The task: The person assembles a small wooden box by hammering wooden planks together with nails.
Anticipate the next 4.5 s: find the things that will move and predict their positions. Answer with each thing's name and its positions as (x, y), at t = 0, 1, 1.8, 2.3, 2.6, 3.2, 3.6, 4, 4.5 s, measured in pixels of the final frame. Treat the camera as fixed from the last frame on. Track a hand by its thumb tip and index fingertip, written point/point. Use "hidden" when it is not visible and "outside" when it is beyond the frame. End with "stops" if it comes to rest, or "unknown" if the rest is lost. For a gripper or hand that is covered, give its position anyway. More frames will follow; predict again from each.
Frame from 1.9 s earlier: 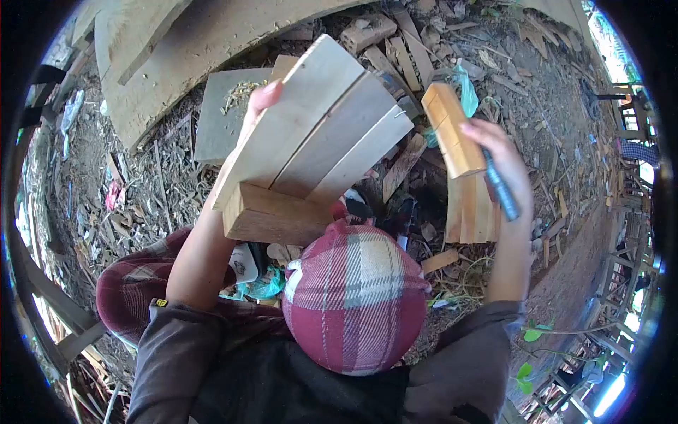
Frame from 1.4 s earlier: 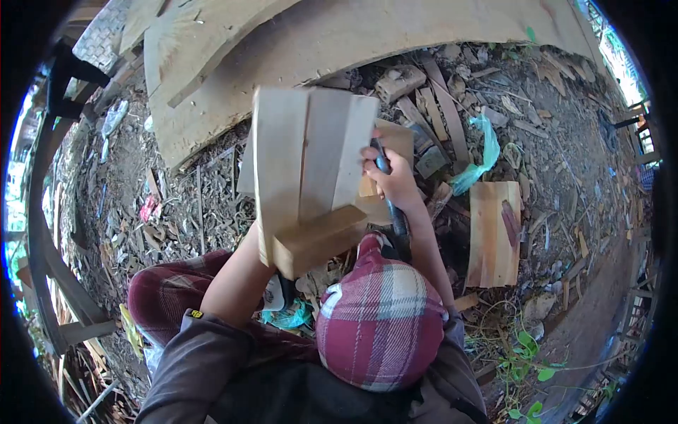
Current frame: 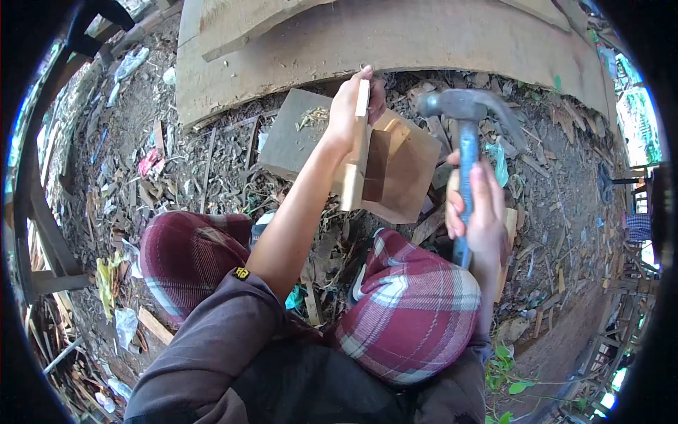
claw hammer with blue handle: (468, 154) (435, 151) (445, 141) (475, 126) (486, 135) (509, 179) (468, 177) (451, 177) (451, 175)
three-plank wooden panel with end block: (358, 143) (371, 152) (369, 148) (357, 142) (356, 141) (366, 159) (363, 169) (372, 164) (397, 176)
left hand: (366, 65)/(366, 107) (375, 70)/(389, 99) (378, 75)/(385, 96) (365, 70)/(378, 92) (363, 68)/(379, 87) (407, 83)/(401, 116) (367, 95)/(367, 117) (341, 108)/(363, 123) (357, 138)/(359, 114)
right hand: (480, 165)/(449, 161) (456, 153)/(441, 159) (455, 150)/(440, 164) (458, 134)/(440, 154) (490, 133)/(460, 144) (515, 183)/(496, 174) (446, 179)/(455, 182) (415, 186)/(444, 166) (434, 178)/(447, 166)

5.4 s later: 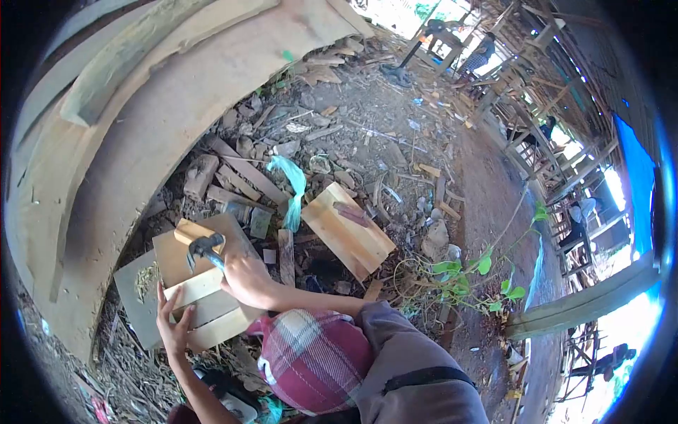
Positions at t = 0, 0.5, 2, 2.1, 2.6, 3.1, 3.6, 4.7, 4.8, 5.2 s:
claw hammer with blue handle: (217, 260) (212, 233) (207, 272) (199, 283) (209, 287) (222, 257) (222, 279) (255, 272) (250, 269) (225, 269)
three-plank wooden panel with end block: (215, 302) (212, 280) (206, 285) (205, 287) (203, 289) (213, 282) (213, 281) (221, 282) (219, 266) (167, 256)
left hand: (193, 313)/(178, 288) (197, 303)/(174, 273) (185, 301)/(163, 277) (185, 301)/(163, 277) (188, 301)/(164, 274) (201, 304)/(174, 284) (200, 304)/(175, 283) (212, 262)/(201, 261) (203, 260)/(198, 257) (160, 266)/(152, 261)
right hand: (226, 280)/(235, 265) (218, 249)/(226, 236) (202, 271)/(211, 289) (201, 280)/(211, 294) (210, 285)/(221, 301) (224, 251)/(228, 276) (226, 272)/(234, 292) (253, 266)/(265, 286) (249, 266)/(262, 282) (228, 275)/(242, 278)

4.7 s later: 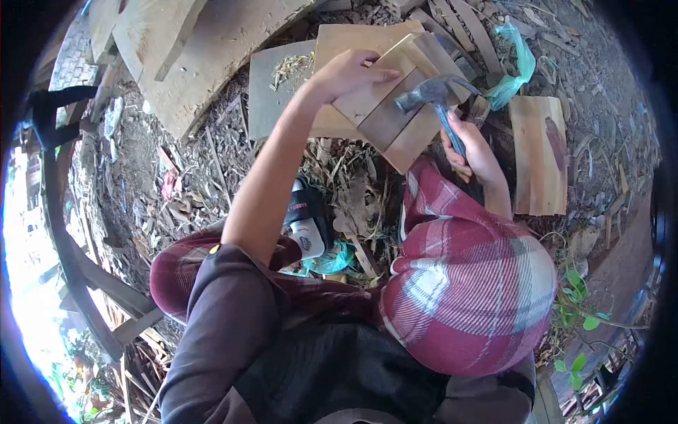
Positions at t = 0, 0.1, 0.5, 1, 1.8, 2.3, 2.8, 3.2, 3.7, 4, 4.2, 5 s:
claw hammer with blue handle: (447, 122) (447, 115) (414, 94) (422, 83) (449, 68) (422, 88) (449, 66) (488, 88) (447, 93) (445, 97) (446, 102) (521, 111)
three-plank wooden panel with end block: (392, 106) (401, 87) (334, 46) (337, 40) (358, 48) (355, 47) (360, 51) (358, 47) (338, 68) (339, 84) (341, 89) (407, 78)
left hand: (396, 78)/(379, 70) (386, 68)/(379, 64) (317, 53)/(309, 44) (311, 44)/(311, 39) (328, 43)/(321, 38) (319, 38)/(315, 35) (317, 39)/(316, 39) (308, 40)/(307, 40) (330, 75)/(314, 83) (327, 110)/(325, 118) (342, 145)/(334, 160) (380, 69)/(384, 35)
right hand: (451, 114)/(448, 146) (449, 111)/(449, 140) (414, 104)/(428, 119) (422, 87)/(430, 107) (436, 82)/(439, 99) (417, 95)/(433, 106) (435, 81)/(437, 100) (480, 86)/(466, 94) (443, 102)/(449, 120) (441, 104)/(446, 120) (442, 109)/(449, 126) (518, 116)/(510, 132)

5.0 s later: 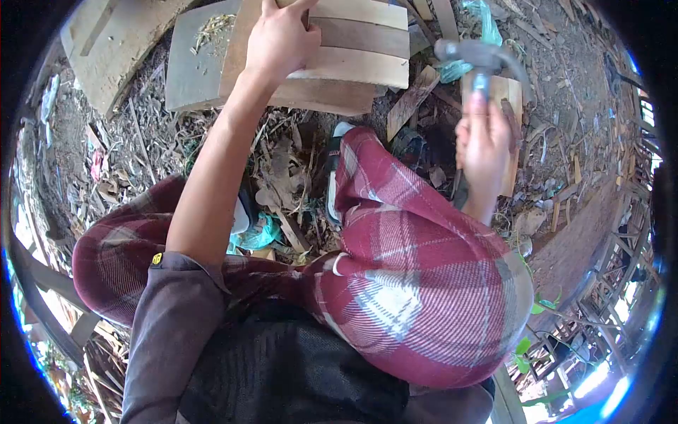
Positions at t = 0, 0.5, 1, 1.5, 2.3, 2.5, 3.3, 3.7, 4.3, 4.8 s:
claw hammer with blue handle: (481, 89) (528, 81) (453, 81) (508, 77) (510, 97) (474, 87) (480, 18) outside (382, 33) (434, 55)
three-plank wooden panel with end block: (341, 38) (349, 40) (348, 40) (353, 44) (353, 38) (364, 6) (352, 37) (311, 36) (290, 55) (293, 61)
left hand: (308, 26)/outside (314, 23)/outside (315, 21)/outside (318, 21)/outside (325, 19)/outside (312, 7)/outside (333, 40)/(352, 28) (185, 8)/(267, 39) (257, 13)/outside (339, 21)/(314, 14)
right hand: (476, 94)/(462, 110) (502, 81)/(489, 107) (447, 78)/(452, 103) (491, 78)/(480, 108) (495, 84)/(474, 94) (460, 75)/(450, 71) outside/(430, 5) outside/(434, 4) (378, 36)/(392, 42) (460, 71)/(444, 40)

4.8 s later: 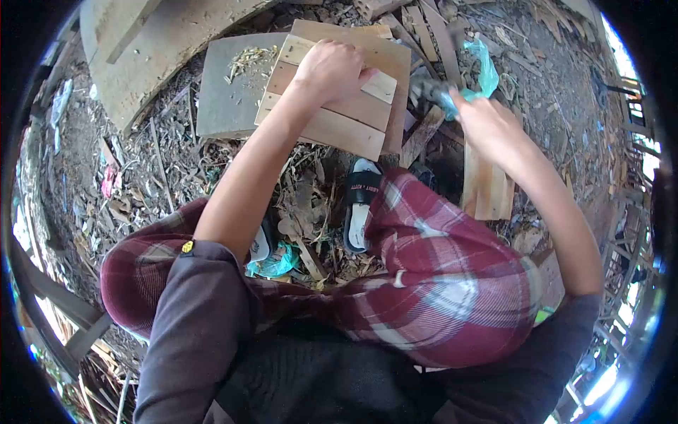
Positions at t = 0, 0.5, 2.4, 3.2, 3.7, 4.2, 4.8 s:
claw hammer with blue handle: (450, 104) (418, 79) hidden (421, 51) (431, 50) (414, 60) (435, 81)
three-plank wooden panel with end block: (331, 103) (332, 100) hidden (350, 93) stops
right hand: (471, 118)/(458, 91) (441, 103)/(428, 72) unknown

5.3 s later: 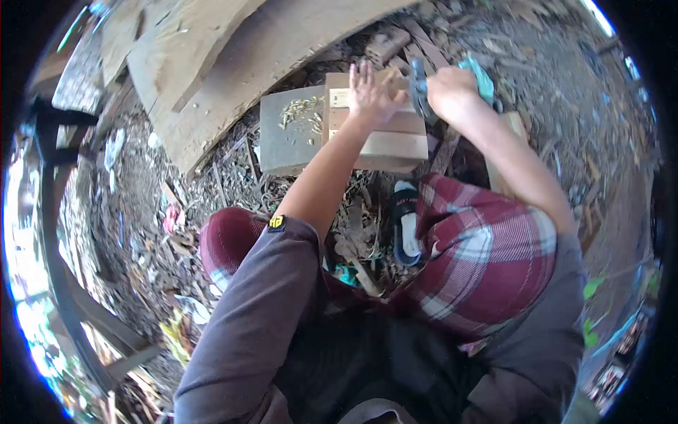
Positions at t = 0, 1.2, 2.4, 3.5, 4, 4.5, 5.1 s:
claw hammer with blue handle: (423, 87) (452, 101) (439, 87) (449, 103) (452, 113) (446, 118) (446, 121)
three-plank wooden panel with end block: (379, 125) (371, 127) (374, 125) (373, 127) (373, 128) (365, 130) (367, 131)
left hand: (405, 91)/(395, 66) (400, 99)/(382, 89) (394, 107)/(388, 89) (396, 106)/(389, 89) (396, 109)/(391, 94) (398, 111)/(393, 98) (402, 109)/(392, 100)
right hand: (437, 91)/(439, 95) (468, 81)/(466, 80) (467, 44)/(444, 50) (469, 59)/(466, 86) (483, 75)/(475, 99) (460, 67)/(461, 97) (473, 65)/(469, 89)

